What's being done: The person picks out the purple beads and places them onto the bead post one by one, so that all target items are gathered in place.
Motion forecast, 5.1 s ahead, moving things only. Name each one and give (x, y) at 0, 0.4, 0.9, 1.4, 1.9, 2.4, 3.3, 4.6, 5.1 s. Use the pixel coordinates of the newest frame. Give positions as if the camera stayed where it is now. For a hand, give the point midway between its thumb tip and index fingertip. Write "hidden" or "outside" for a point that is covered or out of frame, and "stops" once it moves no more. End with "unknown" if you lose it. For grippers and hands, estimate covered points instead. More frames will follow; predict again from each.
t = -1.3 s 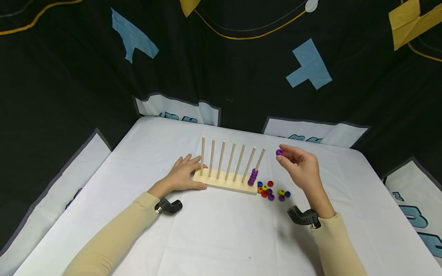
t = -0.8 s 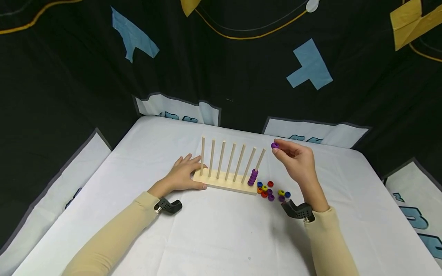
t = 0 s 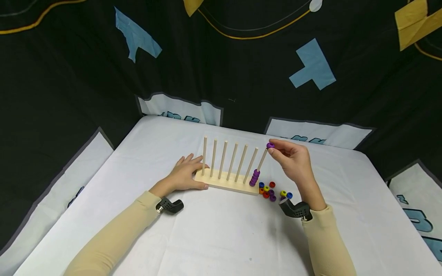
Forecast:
purple bead: (270, 146) (269, 146) (267, 147) (263, 154) (258, 169) stops
right hand: (264, 145) (262, 146) (261, 147) (260, 150) (260, 151) (261, 155) (264, 172) (267, 189) (265, 191)

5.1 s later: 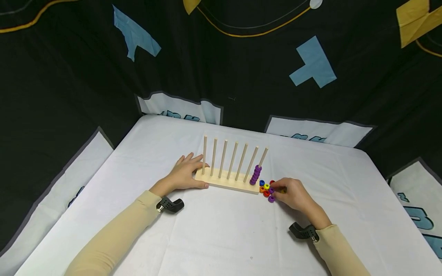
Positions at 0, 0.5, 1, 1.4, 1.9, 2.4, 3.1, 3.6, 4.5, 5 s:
purple bead: (271, 191) (271, 191) (272, 188) (274, 185) (275, 182) (276, 178) (280, 167) (282, 153) (271, 143) (269, 144)
right hand: (266, 190) (265, 190) (266, 189) (268, 186) (268, 182) (270, 178) (273, 167) (275, 153) (264, 142) (262, 144)

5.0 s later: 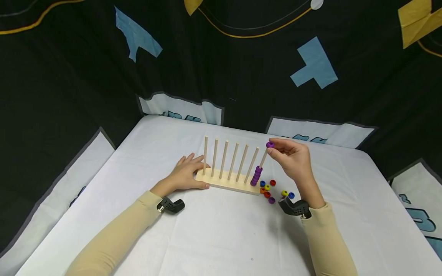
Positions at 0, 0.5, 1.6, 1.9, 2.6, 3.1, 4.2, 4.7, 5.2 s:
purple bead: (270, 145) (268, 147) (267, 151) (267, 152) (260, 165) stops
right hand: (263, 145) (261, 147) (260, 152) (259, 152) (260, 152) (264, 159) (278, 192) (278, 197) (277, 199)

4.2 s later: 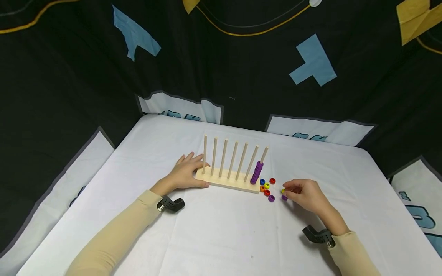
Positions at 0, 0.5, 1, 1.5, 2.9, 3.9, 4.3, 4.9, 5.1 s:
purple bead: (285, 198) (285, 198) (284, 197) (283, 197) (287, 184) (285, 173) (283, 164) (276, 151) (276, 147)
right hand: (278, 190) (278, 195) (277, 197) (275, 197) (279, 183) (277, 173) (274, 164) (269, 151) (268, 146)

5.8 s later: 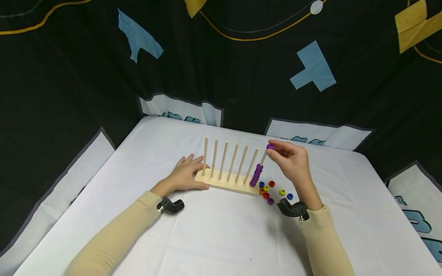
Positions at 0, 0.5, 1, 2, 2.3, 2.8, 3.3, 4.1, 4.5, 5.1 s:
purple bead: (270, 146) (267, 147) (266, 151) (261, 164) stops
right hand: (262, 146) (260, 147) (260, 150) (260, 151) (259, 152) (259, 160) (263, 173) (267, 193) (265, 197) (263, 201)

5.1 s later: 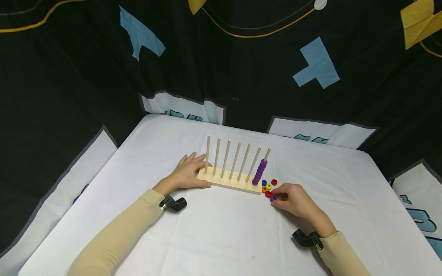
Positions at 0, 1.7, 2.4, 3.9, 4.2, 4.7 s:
purple bead: (273, 199) (275, 192) (279, 184) (282, 159) (282, 152) (279, 143)
right hand: (265, 199) (268, 192) (269, 185) (274, 159) (273, 152) (271, 142)

